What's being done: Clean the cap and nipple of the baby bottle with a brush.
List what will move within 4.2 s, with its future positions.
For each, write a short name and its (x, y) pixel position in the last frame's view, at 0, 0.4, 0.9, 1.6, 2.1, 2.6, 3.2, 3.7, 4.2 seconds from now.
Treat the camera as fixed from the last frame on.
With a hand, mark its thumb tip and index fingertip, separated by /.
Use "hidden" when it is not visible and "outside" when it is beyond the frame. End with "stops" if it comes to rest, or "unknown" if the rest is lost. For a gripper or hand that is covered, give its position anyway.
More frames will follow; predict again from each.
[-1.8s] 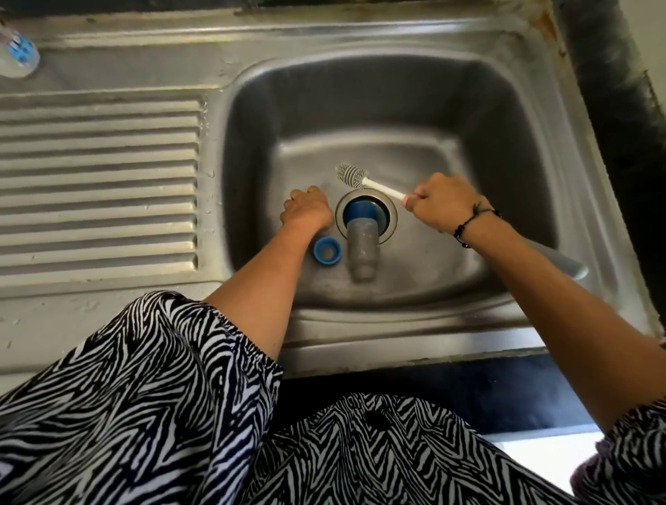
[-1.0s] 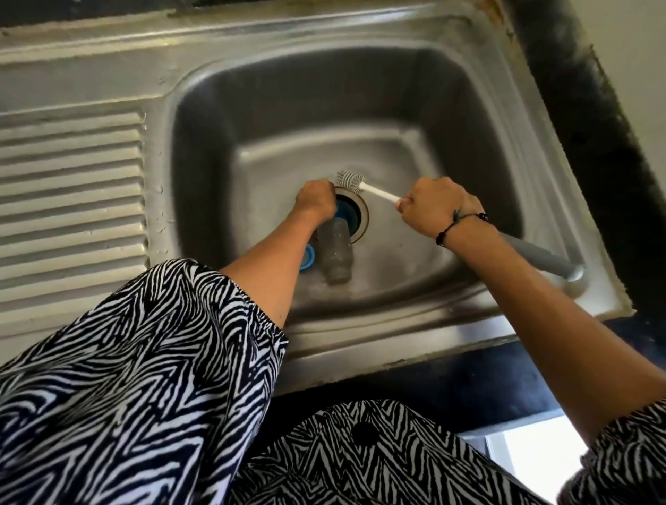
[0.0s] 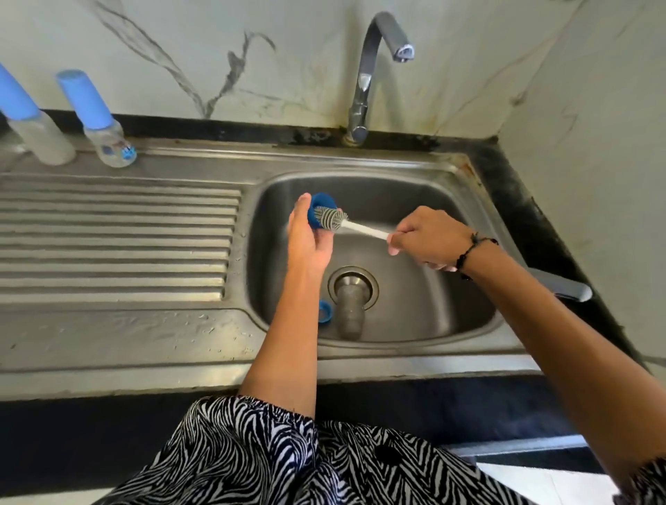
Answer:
white and grey bottle brush: (380, 234) (371, 239) (361, 237) (370, 235) (366, 244) (360, 246) (363, 245) (356, 243) (354, 235)
left hand: (314, 196)/(315, 197) (329, 199)/(328, 203) (316, 178)/(320, 185) (319, 185)/(322, 191) (320, 189)/(325, 196) (315, 186)/(320, 188) (317, 189)/(317, 192) (312, 184)/(313, 187) (312, 183)/(315, 183)
right hand: (393, 235)/(397, 253) (380, 235)/(389, 248) (372, 240)/(378, 263) (381, 235)/(386, 243) (373, 240)/(385, 256) (368, 242)/(378, 267) (370, 243)/(378, 255) (362, 240)/(374, 258) (362, 231)/(375, 246)

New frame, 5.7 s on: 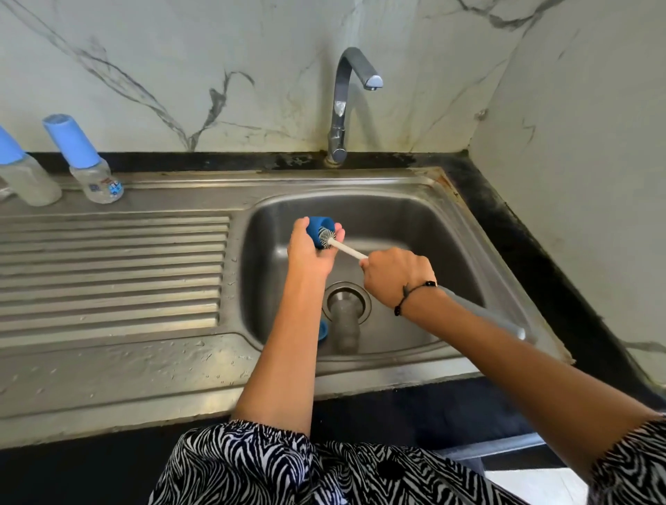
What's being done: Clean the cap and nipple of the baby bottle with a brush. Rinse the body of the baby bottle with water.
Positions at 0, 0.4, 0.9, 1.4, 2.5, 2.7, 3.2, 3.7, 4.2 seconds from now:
white and grey bottle brush: (357, 254) (360, 264) (350, 271) (376, 278) (377, 266) (396, 254) (500, 213) (525, 227) (528, 239)
dark blue bottle cap: (319, 229) (321, 240) (312, 242) (308, 267) (347, 294) stops
left hand: (314, 214)/(318, 220) (317, 216)/(323, 228) (303, 229)/(316, 241) (321, 259)/(302, 267) (339, 268)/(327, 262) (362, 253)/(354, 248) (464, 229)/(461, 224) (510, 238)/(510, 235) (466, 216)/(473, 213)
right hand: (363, 254)/(370, 265) (366, 262)/(375, 271) (359, 270)/(363, 274) (384, 273)/(392, 285) (386, 264)/(392, 273) (408, 254)/(410, 253) (514, 229)/(519, 209) (546, 245)/(539, 236) (497, 219)/(495, 215)

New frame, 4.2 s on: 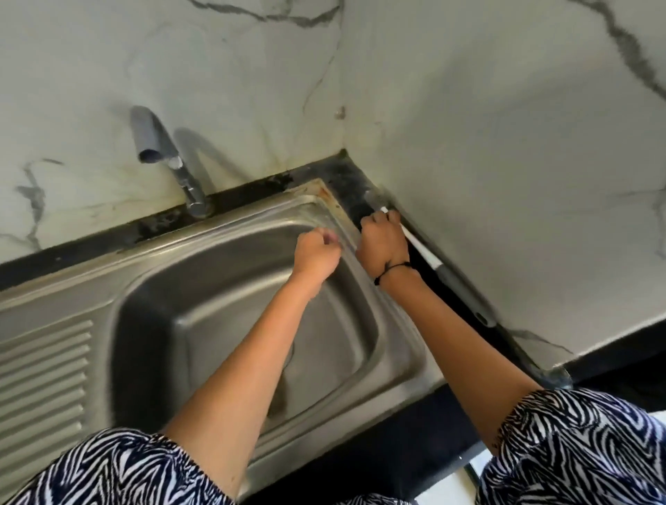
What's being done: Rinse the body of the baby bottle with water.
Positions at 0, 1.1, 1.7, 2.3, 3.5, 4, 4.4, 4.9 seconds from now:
clear baby bottle body: (278, 396) (278, 396) (265, 380) (262, 353) (221, 252) (211, 238) (207, 193) (200, 209)
chrome tap handle: (198, 207) (169, 210) (160, 215) stops
left hand: (331, 242)/(339, 236) (182, 241)/(195, 240) (223, 359)/(233, 361) (218, 354)/(225, 353) (192, 195)/(198, 190) (187, 187)/(195, 191) (205, 197)/(186, 181) (185, 171)/(201, 177)
right hand: (365, 233)/(366, 226) (209, 248)/(172, 219) (260, 356)/(238, 357) (268, 350)/(240, 337) (196, 204)/(192, 231) (192, 202)/(180, 236) (206, 189)/(183, 196) (198, 185)/(180, 214)

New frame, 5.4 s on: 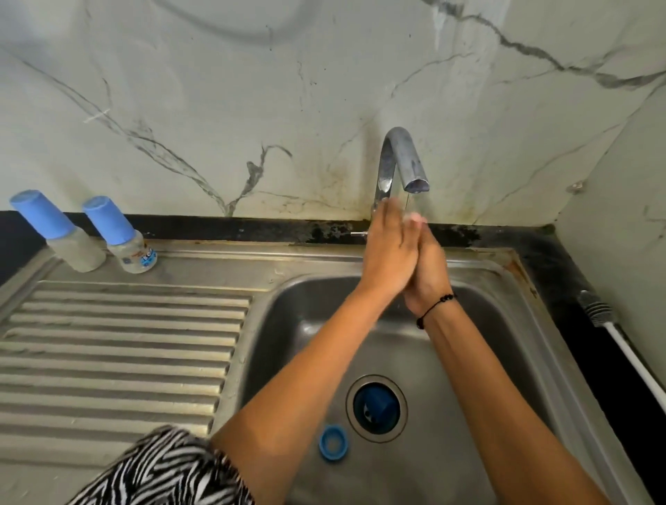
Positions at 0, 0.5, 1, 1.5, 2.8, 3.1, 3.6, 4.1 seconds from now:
clear baby bottle body: (413, 224) (418, 261) (404, 264) (405, 260) (393, 279) (409, 273) (400, 251) (398, 231)
left hand: (416, 215)/(400, 198) (432, 219)/(442, 214) (410, 215)/(407, 207) (428, 224)/(419, 230) (395, 220)/(406, 240) (402, 216)/(402, 215) (383, 208)/(393, 232) (378, 219)/(399, 239)
right hand: (411, 217)/(391, 223) (428, 233)/(393, 246) (422, 240)/(395, 246) (425, 238)/(380, 253) (403, 250)/(384, 250) (402, 224)/(380, 229) (406, 218)/(383, 227) (384, 217)/(383, 230)

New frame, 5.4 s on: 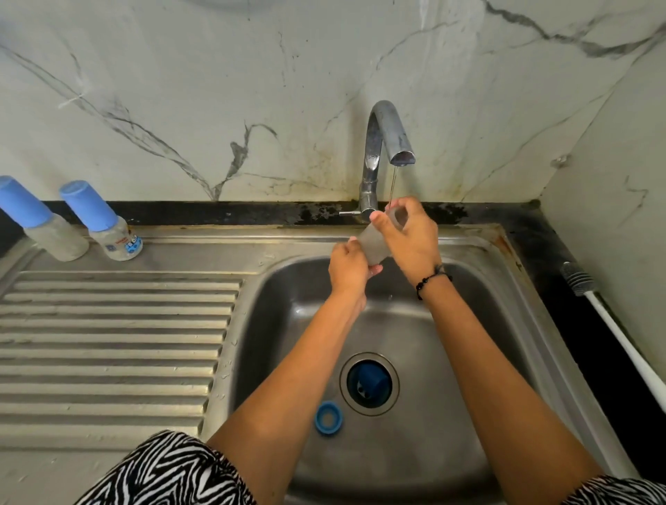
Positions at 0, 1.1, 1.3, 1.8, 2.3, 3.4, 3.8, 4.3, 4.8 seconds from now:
clear baby bottle body: (377, 238) (376, 241) (377, 250) (372, 245) (370, 236) (385, 228) (379, 256) (370, 284) (390, 272)
left hand: (352, 240)/(363, 246) (379, 254)/(367, 236) (351, 239)/(388, 253) (365, 238)/(358, 240) (389, 267)/(374, 244) (359, 257)/(359, 234) (362, 258)/(364, 239) (356, 266)/(362, 252) (359, 259)/(374, 256)
right hand: (370, 211)/(387, 204) (385, 198)/(384, 210) (367, 204)/(367, 210) (380, 194)/(377, 210) (355, 224)/(361, 209) (376, 231)/(388, 210) (372, 247)/(385, 228) (375, 252)/(373, 261) (380, 255)/(372, 278)

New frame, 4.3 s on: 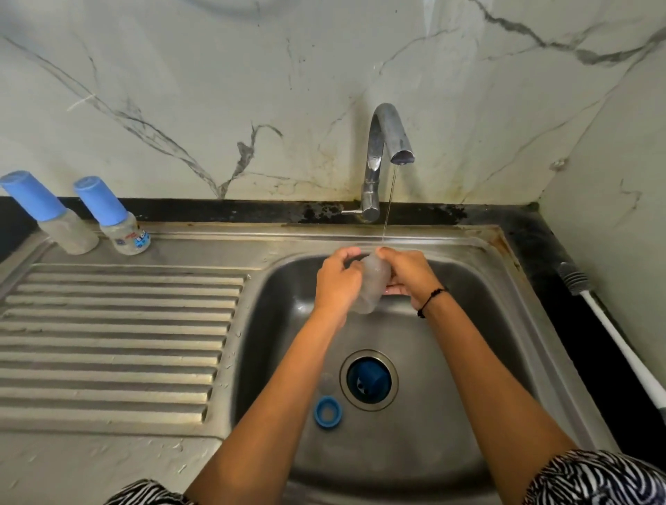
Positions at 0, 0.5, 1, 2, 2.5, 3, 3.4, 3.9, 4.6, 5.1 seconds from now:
clear baby bottle body: (370, 281) (390, 269) (378, 271) (368, 270) (376, 272) (376, 266) (387, 242) (381, 246) stops
left hand: (356, 262)/(363, 250) (359, 256)/(374, 254) (359, 260)/(370, 250) (356, 254)/(366, 244) (355, 257)/(362, 249) (357, 247)/(364, 241) (359, 243)/(368, 239) (355, 241)/(365, 236) (356, 237)/(365, 230) (358, 243)/(368, 238)
right hand: (375, 250)/(373, 258) (380, 253)/(372, 275) (368, 259)/(378, 245) (371, 251)/(385, 246) (377, 245)/(387, 234) (376, 243)/(387, 227) (388, 234)/(399, 216) (381, 233)/(392, 215) stops

